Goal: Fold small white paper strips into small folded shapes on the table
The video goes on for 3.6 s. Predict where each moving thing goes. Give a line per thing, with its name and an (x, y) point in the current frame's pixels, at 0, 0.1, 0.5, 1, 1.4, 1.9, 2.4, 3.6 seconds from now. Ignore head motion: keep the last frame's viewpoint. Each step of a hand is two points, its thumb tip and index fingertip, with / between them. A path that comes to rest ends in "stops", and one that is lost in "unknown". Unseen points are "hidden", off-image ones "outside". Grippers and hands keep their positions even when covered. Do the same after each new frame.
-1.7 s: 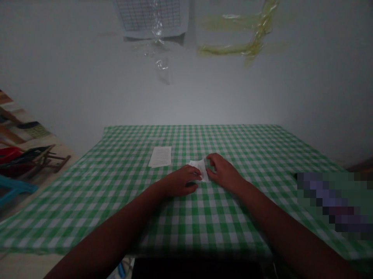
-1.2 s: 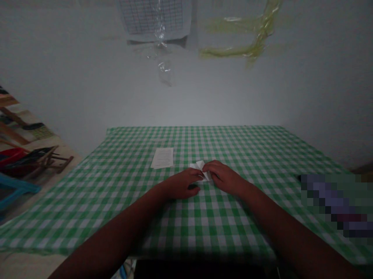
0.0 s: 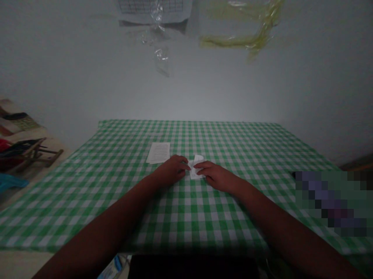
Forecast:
right hand: (207, 177)/(196, 177) (206, 177)/(196, 177) (205, 175)/(197, 173) (202, 181)/(195, 177) (201, 183)/(193, 177) (200, 184)/(193, 178) (201, 184)/(193, 177) (200, 179)/(193, 179)

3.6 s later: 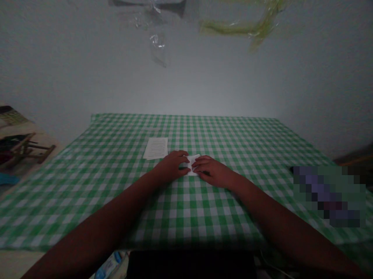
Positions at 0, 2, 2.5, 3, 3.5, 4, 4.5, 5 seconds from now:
small folded white paper: (193, 165) (195, 165) (200, 171) (201, 169) (175, 160) (172, 161) (176, 161) (184, 165)
stack of printed white paper sheets: (156, 148) (156, 148) (156, 148) (156, 148) (156, 148) (156, 148) (159, 151) (165, 153)
left hand: (188, 171)/(190, 165) (191, 173)/(191, 163) (193, 179)/(197, 166) (195, 179)/(198, 166) (173, 162)/(178, 159) (169, 166)/(177, 164) (176, 170)/(182, 165) (182, 175)/(187, 171)
right hand: (198, 175)/(192, 174) (208, 180)/(200, 181) (215, 188)/(202, 183) (217, 185)/(206, 180) (180, 177)/(175, 174) (177, 178)/(171, 171) (195, 201)/(188, 190) (197, 179)/(187, 172)

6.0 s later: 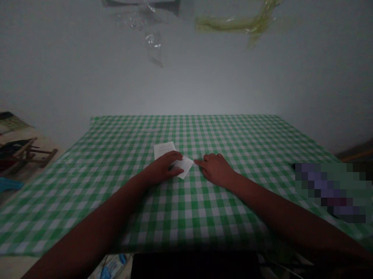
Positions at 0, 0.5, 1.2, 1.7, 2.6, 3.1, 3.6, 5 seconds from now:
small folded white paper: (184, 167) (184, 169) (185, 169) (184, 170) (192, 174) stops
left hand: (181, 170)/(183, 161) (174, 170)/(182, 168) (178, 175)/(183, 168) (179, 177)/(184, 169) (189, 183)/(190, 174) stops
right hand: (202, 168)/(194, 161) (202, 169)/(195, 162) (197, 183)/(186, 182) (202, 166)/(194, 162) (197, 182)/(197, 170) (200, 172)/(204, 165) (202, 167)/(208, 167) (199, 185)/(205, 182)

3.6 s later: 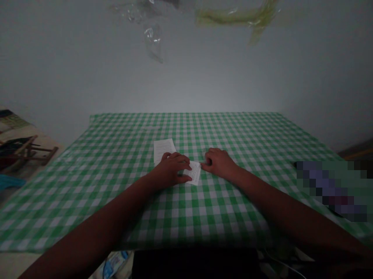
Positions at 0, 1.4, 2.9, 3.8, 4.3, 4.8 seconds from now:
right hand: (202, 166)/(209, 166) (199, 183)/(206, 180) (202, 162)/(207, 166) (198, 179)/(206, 180) (204, 161)/(208, 164) (200, 167)/(203, 164)

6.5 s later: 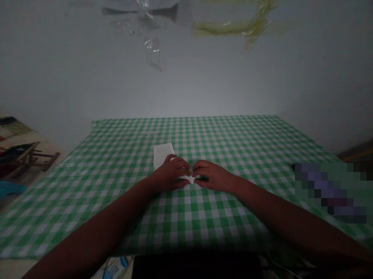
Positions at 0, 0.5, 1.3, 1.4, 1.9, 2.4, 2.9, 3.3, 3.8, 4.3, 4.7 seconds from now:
right hand: (196, 182)/(191, 180) (196, 182)/(193, 183) (197, 186)/(191, 186) (197, 187)/(191, 186) (198, 188)/(191, 188) (196, 174)/(195, 174) (193, 181)/(194, 176) (198, 180)/(196, 179) (202, 172)/(200, 172) (200, 182)/(195, 184) (205, 183)/(196, 185)

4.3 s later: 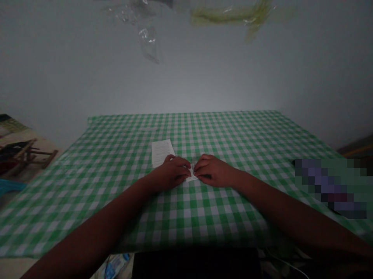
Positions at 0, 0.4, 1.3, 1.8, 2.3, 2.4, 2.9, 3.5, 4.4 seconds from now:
left hand: (186, 178)/(190, 179) (189, 180)/(193, 175) (188, 180)/(193, 175) (191, 180)/(194, 176) (191, 180)/(193, 175) (191, 180)/(194, 175) (191, 180)/(194, 176) (190, 180)/(196, 173) (189, 179)/(196, 174)
right hand: (199, 178)/(195, 181) (204, 180)/(195, 182) (204, 166)/(198, 167) (195, 180)/(194, 174) (198, 169)/(198, 166) (197, 175)/(196, 169) (197, 172)/(199, 170) (198, 175)/(202, 175) (196, 176)/(203, 172)

